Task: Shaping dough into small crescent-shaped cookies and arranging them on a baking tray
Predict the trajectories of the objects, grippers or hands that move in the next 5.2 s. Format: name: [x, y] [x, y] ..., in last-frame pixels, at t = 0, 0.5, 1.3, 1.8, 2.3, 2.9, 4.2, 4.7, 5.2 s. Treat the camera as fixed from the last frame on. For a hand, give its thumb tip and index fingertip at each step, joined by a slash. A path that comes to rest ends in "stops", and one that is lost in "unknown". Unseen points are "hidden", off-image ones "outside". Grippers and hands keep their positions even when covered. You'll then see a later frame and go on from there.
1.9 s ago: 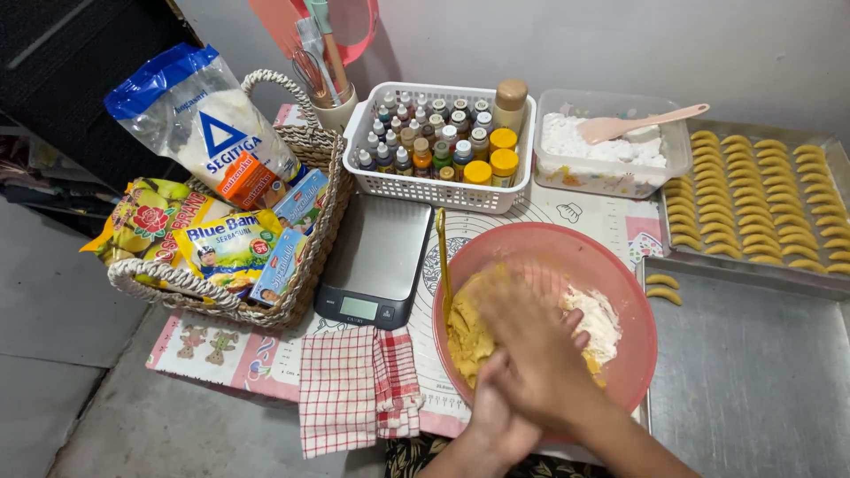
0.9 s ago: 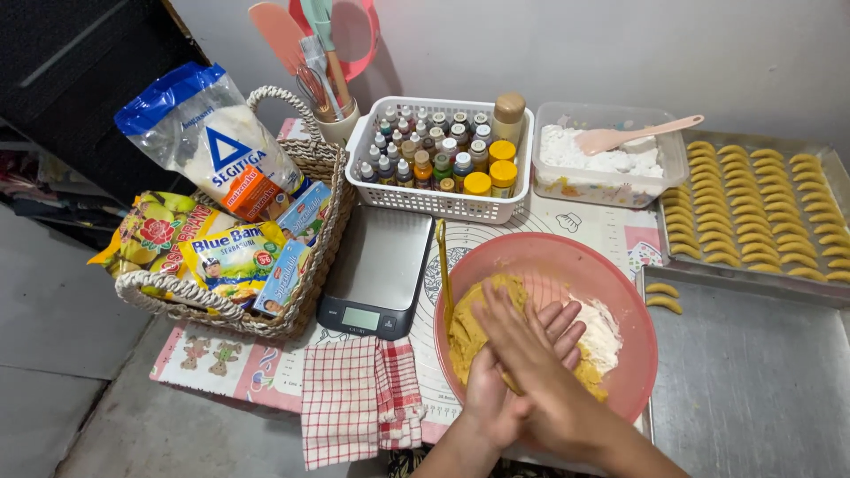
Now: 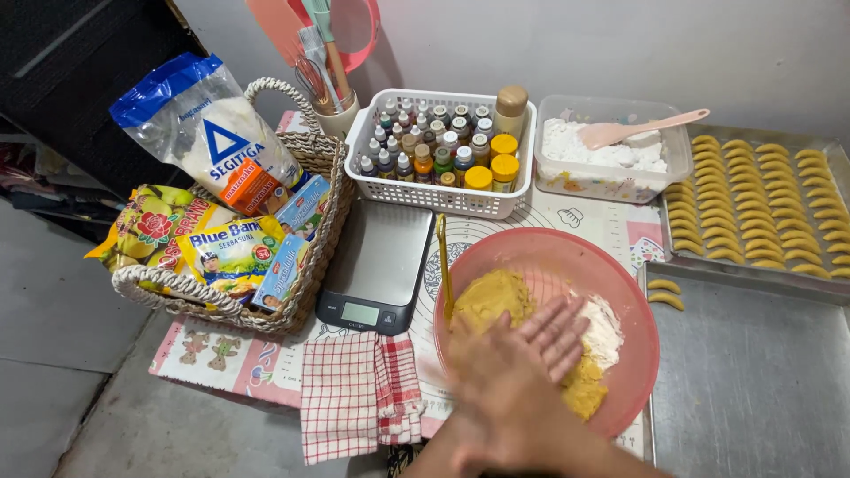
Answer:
small yellow dough crescent: hidden hidden [499, 359] [500, 360] [502, 376] [522, 393] [663, 309] stops
left hand: [505, 309]/[564, 298] [496, 308]/[553, 291] [461, 314]/[496, 283] [445, 331]/[469, 284] [459, 336]/[489, 281] [508, 406]/[565, 369] [470, 373]/[489, 302] [468, 370]/[492, 311] [464, 352]/[478, 307]
right hand: outside/[424, 357] [445, 475]/[413, 379] [498, 385]/[496, 350] [508, 367]/[506, 349] [513, 375]/[509, 355] [528, 392]/[526, 365] [663, 317]/[672, 305] [664, 320]/[677, 301] [703, 311]/[696, 304]

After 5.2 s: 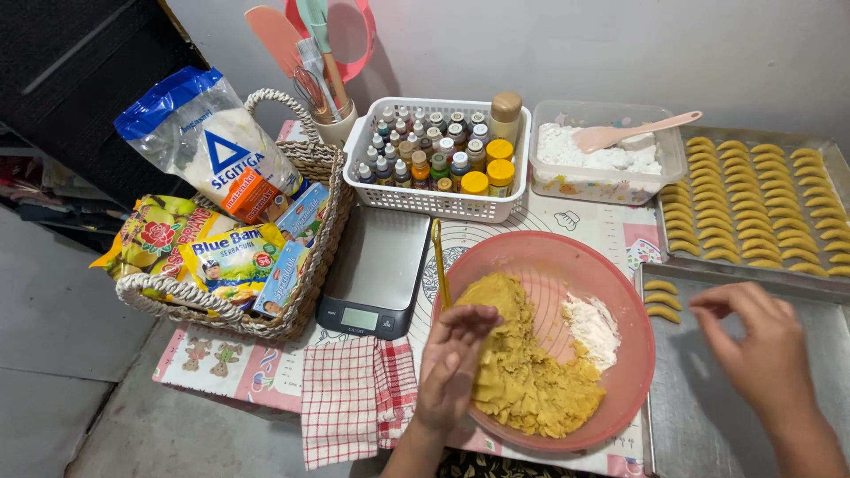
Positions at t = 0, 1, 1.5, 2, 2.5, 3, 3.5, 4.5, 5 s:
left hand: [459, 356]/[473, 311] [483, 318]/[491, 298] [485, 319]/[493, 298] [485, 320]/[492, 300] [485, 320]/[493, 300] [479, 317]/[489, 301] stops
right hand: [700, 314]/[692, 307] [552, 426]/[542, 396] [562, 406]/[548, 396] [568, 372]/[543, 364] [550, 401]/[539, 388] [573, 375]/[549, 369] [558, 376]/[548, 370] [562, 395]/[526, 383] [576, 410]/[539, 378]

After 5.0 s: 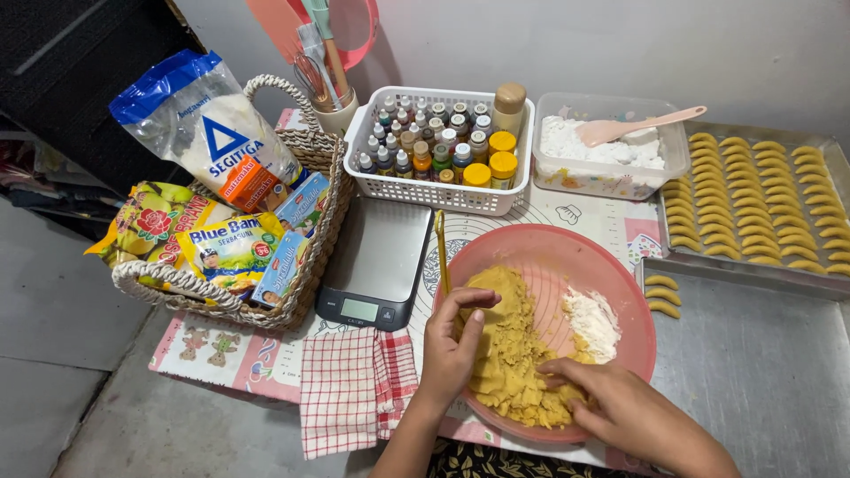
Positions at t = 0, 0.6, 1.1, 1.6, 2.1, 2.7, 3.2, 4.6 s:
left hand: [480, 310]/[491, 295] [484, 312]/[495, 298] [483, 313]/[517, 291] [521, 327]/[529, 311] [495, 350]/[538, 288] [493, 440]/[575, 379] [469, 398]/[533, 346] [521, 314]/[530, 279]
right hand: [574, 403]/[538, 371] [583, 407]/[544, 380] [549, 377]/[527, 345] [527, 420]/[514, 376] [488, 402]/[470, 311] [466, 404]/[441, 328] [482, 382]/[454, 292] [459, 407]/[453, 316]

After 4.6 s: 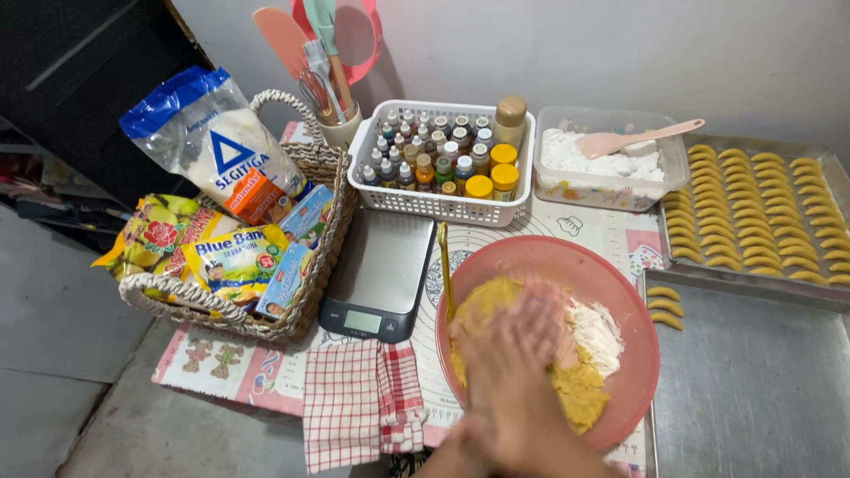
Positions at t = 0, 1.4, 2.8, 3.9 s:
left hand: [524, 321]/[532, 287] [453, 304]/[486, 273] [475, 345]/[538, 293] [509, 323]/[553, 303]
right hand: [462, 415]/[457, 323] [585, 374]/[564, 369] [445, 469]/[427, 377] [490, 355]/[470, 303]

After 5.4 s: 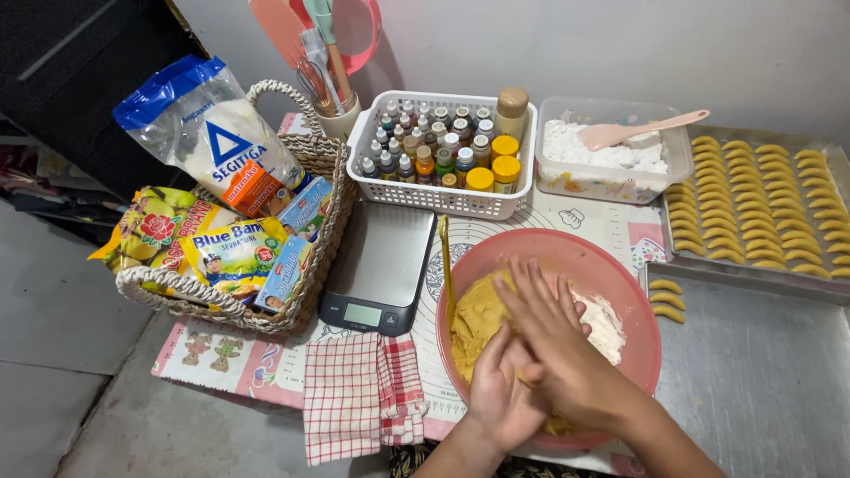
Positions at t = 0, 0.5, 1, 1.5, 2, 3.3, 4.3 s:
small yellow dough crescent: [526, 377] [520, 368] [516, 371] [511, 358] hidden [505, 358] [524, 385]
left hand: [510, 318]/[560, 297] [482, 309]/[537, 292] [478, 309]/[534, 285] [491, 312]/[545, 291] [477, 322]/[555, 295] [455, 318]/[498, 278] [508, 385]/[566, 362]
right hand: [531, 369]/[491, 277] [516, 402]/[510, 355] [551, 366]/[530, 314] [498, 366]/[473, 290] [445, 422]/[433, 332] [508, 370]/[506, 340] [537, 384]/[526, 358]

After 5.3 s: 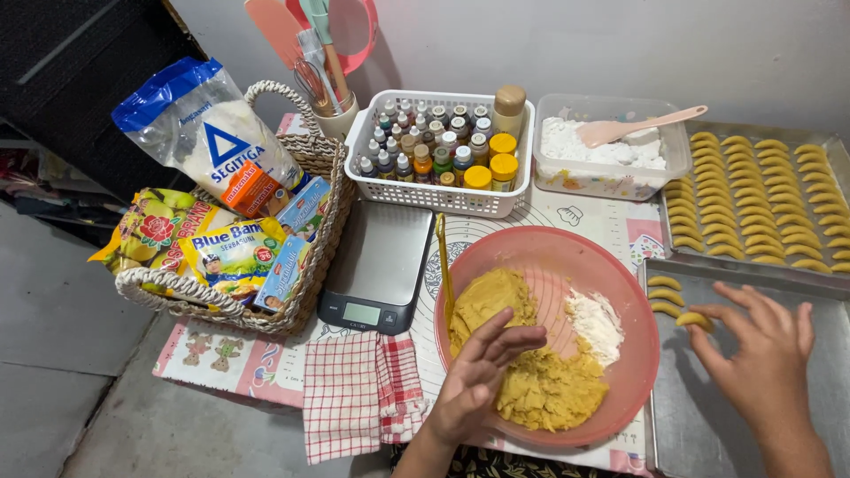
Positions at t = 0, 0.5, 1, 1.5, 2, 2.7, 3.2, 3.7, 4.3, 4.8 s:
small yellow dough crescent: [693, 319] [663, 323] [661, 324] [660, 321] [661, 324] [665, 323] stops
left hand: [490, 388]/[511, 311] [485, 383]/[505, 313] [484, 381]/[502, 313] stops
right hand: [692, 331]/[698, 313] [667, 329]/[675, 318] [660, 333]/[665, 316] [664, 334]/[663, 316] [666, 335]/[656, 319] [659, 331]/[653, 317] [677, 344]/[696, 326] [667, 336]/[667, 313] [675, 338]/[693, 323] [677, 340]/[689, 324]

